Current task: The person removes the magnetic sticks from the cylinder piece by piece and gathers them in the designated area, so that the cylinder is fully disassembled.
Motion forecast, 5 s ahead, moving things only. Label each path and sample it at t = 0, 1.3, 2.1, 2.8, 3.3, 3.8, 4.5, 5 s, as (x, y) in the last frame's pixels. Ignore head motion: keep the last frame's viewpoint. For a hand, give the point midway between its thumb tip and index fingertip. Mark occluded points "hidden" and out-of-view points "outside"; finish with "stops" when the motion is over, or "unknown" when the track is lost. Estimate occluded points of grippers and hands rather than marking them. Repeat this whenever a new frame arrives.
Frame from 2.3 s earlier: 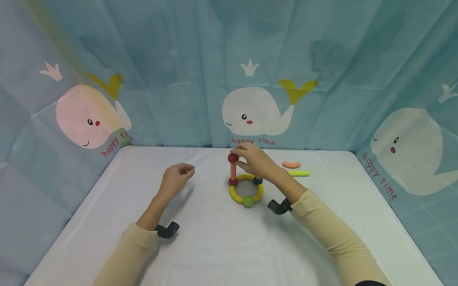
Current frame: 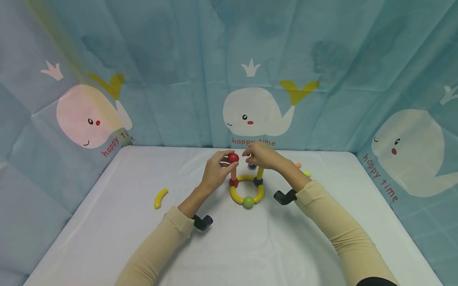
pink curved magnetic stick: (250, 160) (251, 160) (251, 159) (252, 166) (252, 167) (252, 174) (220, 184) (185, 187)
left hand: (231, 158) (231, 156) (233, 163) (249, 170) (249, 168) (250, 176) (219, 185) (183, 187)
right hand: (239, 161) (243, 160) (254, 160) stops

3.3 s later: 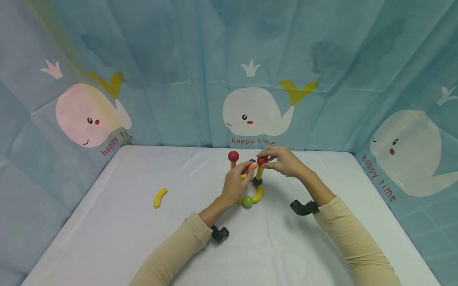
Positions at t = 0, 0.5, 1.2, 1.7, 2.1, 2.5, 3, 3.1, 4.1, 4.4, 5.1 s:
pink curved magnetic stick: (252, 167) (252, 174) (220, 183) (185, 187) (171, 193) stops
left hand: (249, 168) (249, 175) (218, 185) (182, 186) (166, 192) (163, 195) (165, 194) (163, 193) (206, 175) (222, 166) (230, 164)
right hand: (256, 163) (257, 161) (257, 161) (256, 160) (255, 161) (254, 161) (254, 161) (254, 161) (255, 161) (254, 151) (227, 157)

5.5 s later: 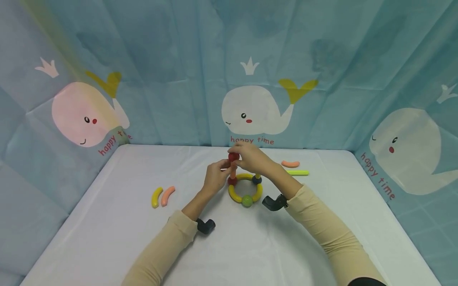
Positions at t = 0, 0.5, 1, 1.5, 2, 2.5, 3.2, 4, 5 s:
red magnetic ball: (233, 156) (230, 159) (251, 137) (270, 141) (268, 153) hidden hidden hidden hidden
right hand: (226, 159) (222, 162) (245, 139) (264, 141) (261, 154) (256, 160) (258, 159) (265, 143) (241, 150)

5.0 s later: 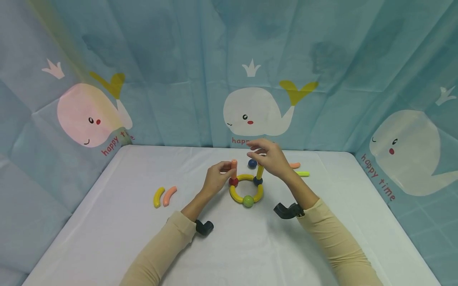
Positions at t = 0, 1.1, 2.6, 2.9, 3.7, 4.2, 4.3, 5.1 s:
red magnetic ball: hidden (263, 159) (272, 152) (271, 158) stops
left hand: (230, 167) (256, 169) (259, 168) stops
right hand: (243, 150) (257, 160) (266, 152) (265, 157) stops

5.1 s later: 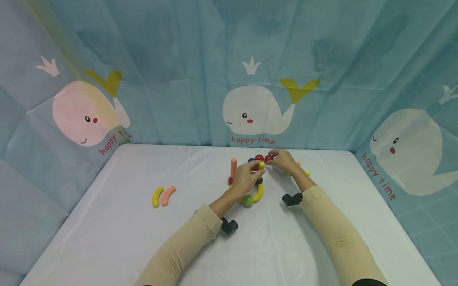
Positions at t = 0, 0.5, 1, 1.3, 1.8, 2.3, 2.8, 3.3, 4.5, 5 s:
pink straight magnetic stick: (233, 167) (233, 167) (233, 167) (233, 167) (233, 167) (234, 168) (233, 169) (233, 169) (277, 168) (293, 177)
left hand: (260, 167) (260, 163) (239, 154) (227, 159) (228, 174) (230, 180) stops
right hand: (264, 158) (267, 155) (265, 148) (254, 149) (232, 160) (229, 167) (227, 169) (228, 167) (271, 170) (290, 179)

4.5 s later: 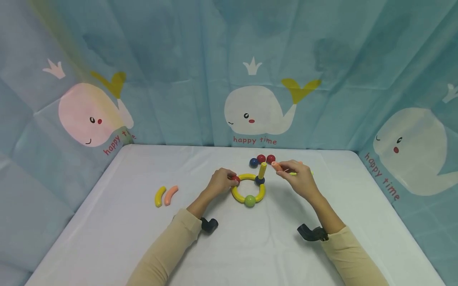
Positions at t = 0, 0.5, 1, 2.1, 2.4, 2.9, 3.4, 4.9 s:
pink straight magnetic stick: (278, 168) (294, 176) (299, 181) hidden hidden (303, 180) stops
yellow straight magnetic stick: (262, 170) (262, 170) (262, 170) (262, 170) (262, 170) (262, 170) (261, 169) (290, 169)
left hand: (232, 181) (233, 181) (233, 181) (233, 180) (240, 174) (254, 178) stops
right hand: (273, 170) (292, 179) (298, 182) (291, 179) (281, 176) (264, 168) (258, 169) (286, 173)

